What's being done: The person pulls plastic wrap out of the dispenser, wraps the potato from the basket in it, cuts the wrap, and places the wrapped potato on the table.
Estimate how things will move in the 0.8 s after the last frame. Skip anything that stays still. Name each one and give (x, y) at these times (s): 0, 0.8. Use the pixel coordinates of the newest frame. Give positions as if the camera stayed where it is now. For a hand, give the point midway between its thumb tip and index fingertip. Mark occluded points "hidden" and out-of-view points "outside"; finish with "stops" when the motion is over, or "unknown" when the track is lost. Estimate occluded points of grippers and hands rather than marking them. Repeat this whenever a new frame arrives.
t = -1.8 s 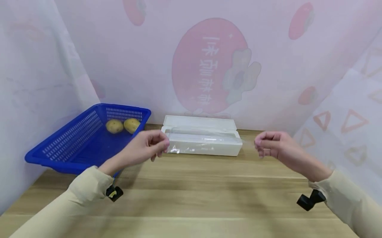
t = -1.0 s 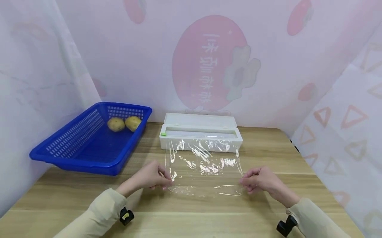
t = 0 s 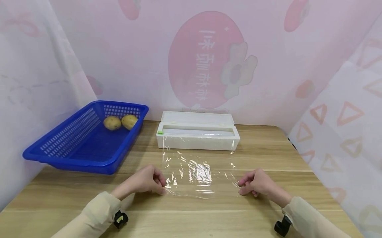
left hand: (158, 188) (167, 150)

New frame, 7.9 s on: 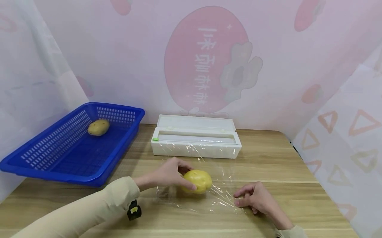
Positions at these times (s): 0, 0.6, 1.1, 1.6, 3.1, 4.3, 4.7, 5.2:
left hand: (189, 180) (189, 185) (188, 184) (162, 187) (143, 198) (141, 194) (142, 187) (146, 182)
right hand: (227, 199) (227, 199) (227, 199) (228, 196) (234, 211) (231, 206) (230, 196) (227, 188)

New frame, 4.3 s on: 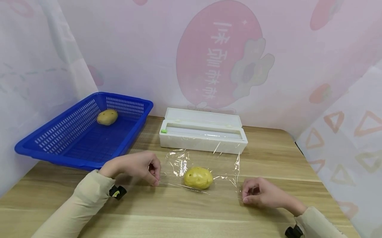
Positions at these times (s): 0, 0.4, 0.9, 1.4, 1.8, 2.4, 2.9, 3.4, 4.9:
clear plastic wrap sheet: (202, 169) (201, 167) (201, 167) (202, 166) (203, 165) (203, 159) (202, 156) (203, 154) (200, 150)
yellow potato: (198, 178) (198, 178) (198, 178) (198, 178) (200, 178) (199, 169) (199, 167) (200, 164) (198, 157)
left hand: (150, 183) (152, 177) (154, 172) (183, 174) (192, 176) (192, 164) (191, 161) (192, 159) (188, 157)
right hand: (236, 199) (236, 189) (232, 182) (232, 183) (232, 181) (220, 172) (199, 169) (200, 165) (194, 159)

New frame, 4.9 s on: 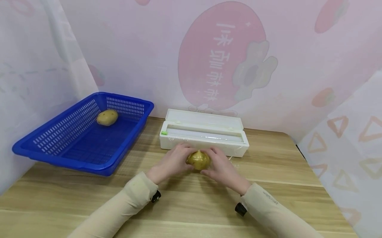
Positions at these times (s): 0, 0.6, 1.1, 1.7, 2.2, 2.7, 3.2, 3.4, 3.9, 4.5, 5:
yellow potato: (199, 160) (198, 158) (199, 158) (199, 156) stops
left hand: (189, 159) (189, 156) (189, 158) (189, 156) (189, 156) (186, 154) (186, 151) (186, 153) (184, 153) (187, 152) (185, 156)
right hand: (194, 161) (192, 159) (195, 159) (198, 156) (197, 157) (199, 154) (197, 153) (198, 153) (198, 153) (197, 154) (197, 157)

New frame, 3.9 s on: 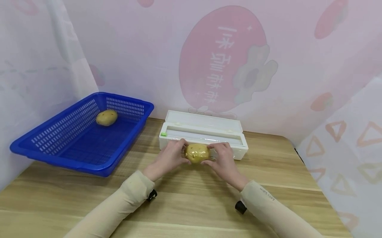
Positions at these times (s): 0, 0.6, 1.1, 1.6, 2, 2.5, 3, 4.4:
yellow potato: (197, 153) (197, 153) (197, 155) (197, 156) (196, 157) (196, 158) (196, 158) (198, 161)

